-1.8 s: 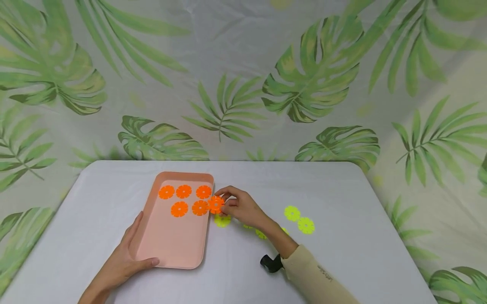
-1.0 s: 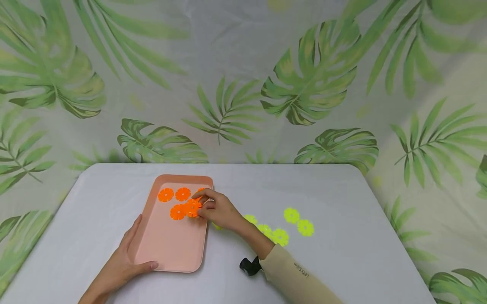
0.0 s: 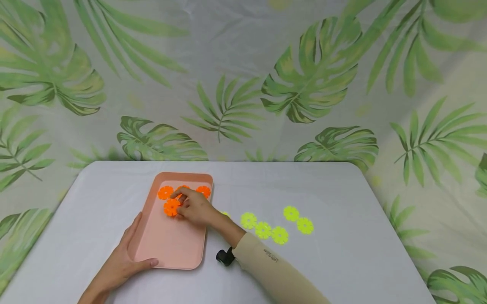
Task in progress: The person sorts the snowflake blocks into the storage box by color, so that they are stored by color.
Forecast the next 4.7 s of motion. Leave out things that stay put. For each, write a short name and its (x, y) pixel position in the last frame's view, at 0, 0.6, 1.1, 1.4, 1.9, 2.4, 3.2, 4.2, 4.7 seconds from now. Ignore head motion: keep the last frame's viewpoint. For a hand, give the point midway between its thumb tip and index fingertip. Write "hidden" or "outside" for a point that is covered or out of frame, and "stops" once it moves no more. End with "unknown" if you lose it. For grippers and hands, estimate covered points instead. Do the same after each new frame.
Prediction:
orange snowflake block: (172, 207) (164, 209) (165, 209) (164, 208) stops
right hand: (179, 204) (170, 206) (170, 206) (171, 205) (172, 206) (190, 201) (218, 200) (223, 218) (225, 219)

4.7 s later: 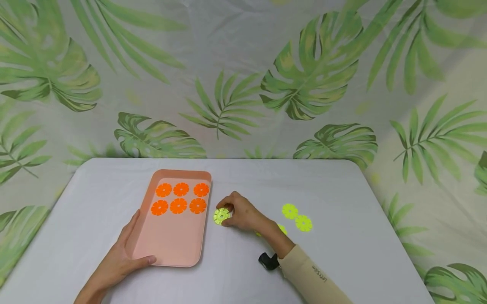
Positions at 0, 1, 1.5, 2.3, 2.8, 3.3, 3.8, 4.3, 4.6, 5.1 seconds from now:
yellow snowflake block: (222, 216) (215, 206) (206, 201) (193, 208) (192, 215) (192, 221) (192, 228) stops
right hand: (223, 217) (217, 205) (210, 200) (198, 205) (196, 211) (197, 217) (197, 217) (202, 209) (215, 201) (232, 204)

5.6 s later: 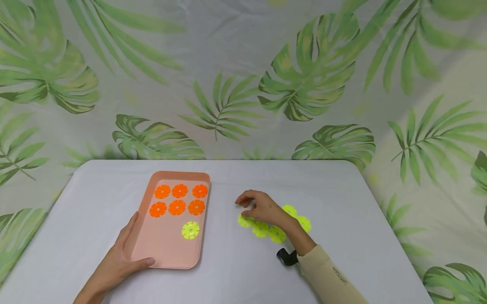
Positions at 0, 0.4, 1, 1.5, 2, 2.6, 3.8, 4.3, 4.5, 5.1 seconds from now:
yellow snowflake block: (246, 220) (246, 220) (246, 220) (246, 219) (246, 218) (239, 210) (211, 205) (199, 208) (195, 209) (183, 212)
right hand: (242, 210) (246, 214) (246, 217) (247, 218) (248, 218) (240, 209) (217, 202) (206, 206) (202, 206) (189, 211)

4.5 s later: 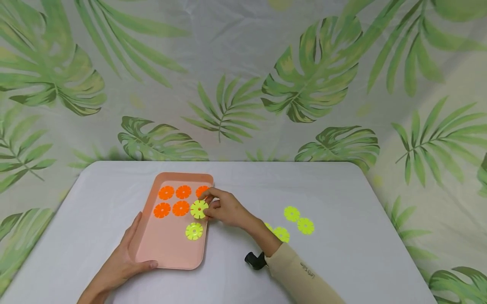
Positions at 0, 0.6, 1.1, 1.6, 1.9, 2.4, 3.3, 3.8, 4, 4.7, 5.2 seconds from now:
yellow snowflake block: (199, 209) (186, 213) (178, 219) (175, 223) stops
right hand: (206, 207) (193, 211) (186, 216) (183, 220) (183, 220) (184, 218) (204, 207) (223, 206) (227, 206) (238, 213) (248, 217)

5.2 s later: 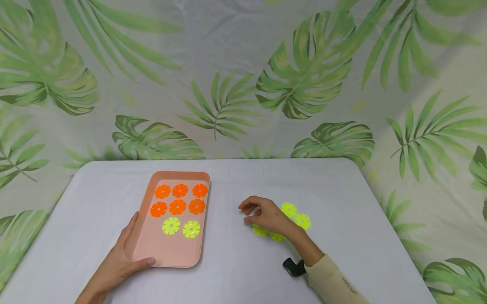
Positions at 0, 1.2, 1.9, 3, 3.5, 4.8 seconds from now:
yellow snowflake block: (260, 229) (260, 229) (262, 222) (251, 213) (239, 210) (207, 201)
right hand: (245, 214) (255, 223) (260, 224) (252, 212) (242, 208) (213, 199)

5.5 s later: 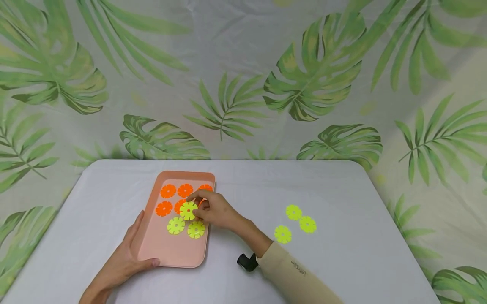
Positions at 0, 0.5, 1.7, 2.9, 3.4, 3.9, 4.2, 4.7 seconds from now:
yellow snowflake block: (188, 210) (175, 218) (161, 225) stops
right hand: (194, 209) (182, 215) (166, 222) (169, 221) (173, 214) (191, 207) (206, 203) (224, 198)

